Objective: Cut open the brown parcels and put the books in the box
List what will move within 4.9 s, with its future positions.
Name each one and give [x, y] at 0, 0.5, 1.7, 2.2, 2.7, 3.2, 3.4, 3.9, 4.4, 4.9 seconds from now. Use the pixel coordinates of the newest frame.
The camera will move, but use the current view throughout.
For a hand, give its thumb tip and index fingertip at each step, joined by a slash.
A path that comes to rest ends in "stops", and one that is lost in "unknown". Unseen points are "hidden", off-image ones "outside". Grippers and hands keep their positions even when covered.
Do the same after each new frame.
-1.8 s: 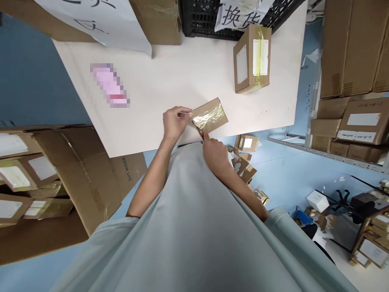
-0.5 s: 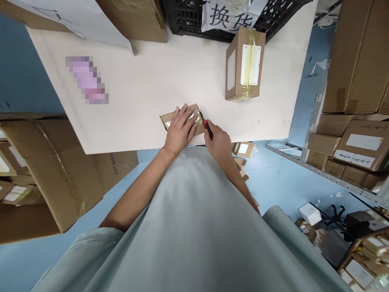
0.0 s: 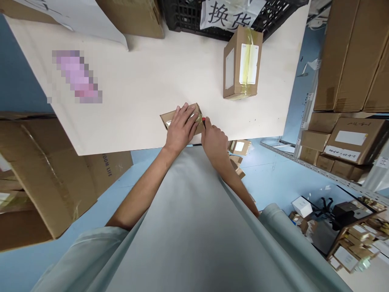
small brown cardboard parcel: [182, 121] [181, 121] [176, 128] [175, 129] [176, 129] stops
red and black utility knife: [204, 122] [208, 140] [203, 125] [167, 133] [167, 132] [208, 130] [210, 128] [203, 129] [208, 128] [225, 132]
left hand: [201, 124]/[201, 114] [195, 125]/[197, 113] [159, 130]/[158, 118] [160, 133]/[159, 119] [160, 133]/[159, 119] [161, 132]/[156, 121] [162, 131]/[155, 120] [162, 130]/[153, 120] [162, 129]/[153, 120] [197, 139]/[187, 113]
right hand: [203, 129]/[204, 117] [209, 144]/[209, 136] [200, 129]/[201, 126] [168, 137]/[169, 130] [176, 134]/[170, 129] [217, 132]/[209, 127] [221, 131]/[212, 126] [216, 132]/[204, 126] [217, 131]/[210, 126] [228, 134]/[226, 132]

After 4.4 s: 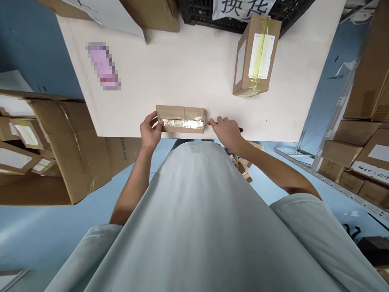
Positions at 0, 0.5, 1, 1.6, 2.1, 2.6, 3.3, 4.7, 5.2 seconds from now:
small brown cardboard parcel: [181, 119] [180, 119] [197, 117] [185, 122] [186, 121] [187, 122] [189, 122] stops
red and black utility knife: [211, 123] [230, 130] [226, 127] [198, 130] [179, 136] [176, 136] [177, 136] [178, 134] [175, 131]
left hand: [165, 119]/[159, 111] [198, 133]/[190, 106] [195, 134]/[186, 97] [172, 121]/[176, 112] [173, 116]/[175, 112] stops
right hand: [219, 127]/[213, 122] [232, 132]/[231, 130] [225, 129]/[223, 124] [193, 135]/[197, 126] [176, 140]/[180, 129] [173, 141]/[180, 133] [177, 146]/[182, 139] [177, 140]/[181, 130] [175, 142]/[180, 137]

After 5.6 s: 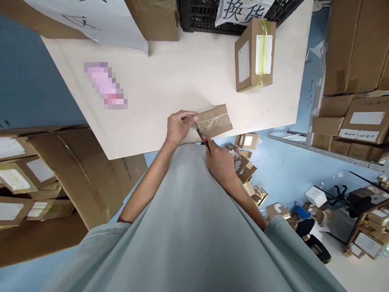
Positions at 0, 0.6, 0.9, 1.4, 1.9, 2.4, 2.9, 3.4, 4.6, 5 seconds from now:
red and black utility knife: [206, 143] [244, 126] [243, 120] [238, 119] [234, 129] [229, 128] [230, 134] [232, 136] [231, 125] [251, 122]
left hand: [196, 118]/[197, 115] [229, 124]/[228, 116] [232, 132]/[227, 116] [225, 136]/[219, 120] [228, 135]/[222, 119] [228, 136]/[222, 120] [224, 138]/[221, 124] [225, 139]/[219, 125] [226, 136]/[218, 118] [222, 137]/[217, 118]
right hand: [210, 149]/[209, 141] [242, 128]/[236, 124] [240, 123]/[234, 121] [235, 122]/[229, 120] [232, 131]/[226, 128] [228, 134]/[225, 125] [230, 141]/[227, 135] [231, 144]/[227, 135] [229, 134]/[225, 125] [246, 123]/[240, 117]

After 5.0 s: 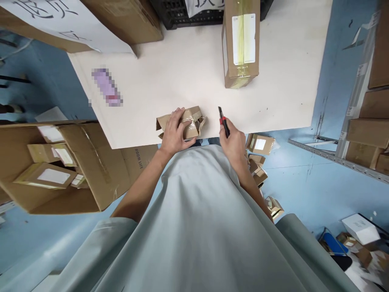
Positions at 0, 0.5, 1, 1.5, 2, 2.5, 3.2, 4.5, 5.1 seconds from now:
small brown cardboard parcel: [181, 124] [181, 125] [169, 127] [164, 120] [158, 123] [158, 124] [162, 123] [169, 120] [166, 119]
red and black utility knife: [224, 123] [229, 108] [231, 114] stops
left hand: [198, 138]/[193, 118] [184, 138]/[172, 110] [149, 140]/[141, 113] [153, 134]/[146, 110] [144, 135]/[146, 133] [142, 138]/[150, 144] [152, 135]/[158, 130] [152, 132]/[149, 120] [161, 124]/[168, 124]
right hand: [221, 125]/[220, 118] [231, 115]/[234, 105] [195, 117]/[197, 122] [175, 114]/[184, 112] [177, 124]/[171, 109] [169, 109]/[173, 106] [170, 105]/[171, 104] [190, 129]/[180, 111] [181, 129]/[177, 107]

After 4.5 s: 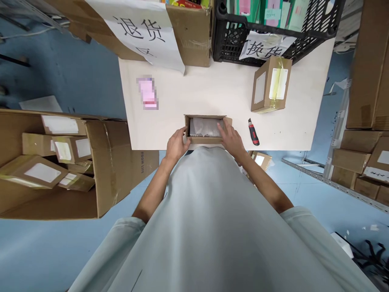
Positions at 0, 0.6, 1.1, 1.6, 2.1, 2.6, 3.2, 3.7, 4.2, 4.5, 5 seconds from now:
small brown cardboard parcel: [206, 130] [204, 128] [205, 128] [205, 130] [205, 118] [204, 100] [203, 88] [204, 99] [206, 117] [205, 125] [204, 129]
translucent white wrapping sheet: [205, 127] [208, 128] [209, 127] [208, 127] [209, 124] [210, 110] [208, 90] [210, 102] [211, 112] [212, 116] [212, 119]
left hand: [189, 138]/[187, 127] [197, 132]/[201, 133] [197, 129]/[200, 133] [195, 132]/[197, 136] [201, 128]/[201, 128] [200, 106]/[203, 109] [200, 92]/[202, 92] [199, 101]/[201, 94] [200, 114]/[203, 107] [200, 119]/[204, 116] [202, 122]/[205, 119]
right hand: [222, 140]/[217, 124] [215, 139]/[216, 120] [217, 138]/[216, 121] [214, 142]/[216, 123] [214, 136]/[216, 112] [216, 122]/[216, 97] [217, 107]/[217, 96] [219, 118]/[219, 110] [221, 132]/[219, 129] [211, 143]/[219, 134] [211, 146]/[219, 137]

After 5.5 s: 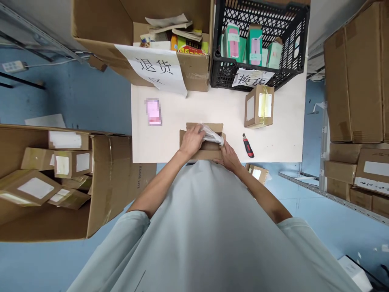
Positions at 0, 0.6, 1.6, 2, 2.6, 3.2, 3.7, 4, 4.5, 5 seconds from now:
small brown cardboard parcel: [203, 144] [192, 150] stops
black paperback book: [212, 136] [212, 138] [208, 131] [188, 126] [200, 132] [190, 133] [197, 141] [201, 143] [239, 131] [229, 128]
translucent white wrapping sheet: [211, 135] [212, 136] [208, 132] [221, 127] [202, 133] [193, 133] [198, 141] [195, 139] [184, 136] [204, 133]
left hand: [202, 138]/[204, 137] [201, 131]/[207, 137] [194, 126]/[197, 136] [172, 121]/[179, 128] [188, 125]/[189, 129] [184, 131]/[182, 136] [184, 136]/[186, 141] [183, 137]/[186, 143] [169, 135]/[172, 129] [205, 150]/[206, 136]
right hand: [210, 159]/[217, 147] [212, 144]/[211, 132] [206, 138]/[206, 140] [249, 125]/[251, 130] [203, 136]/[208, 140] [207, 141]/[211, 132] [212, 141]/[208, 144] [217, 138]/[215, 146] [251, 135]/[248, 139] [238, 137]/[236, 134]

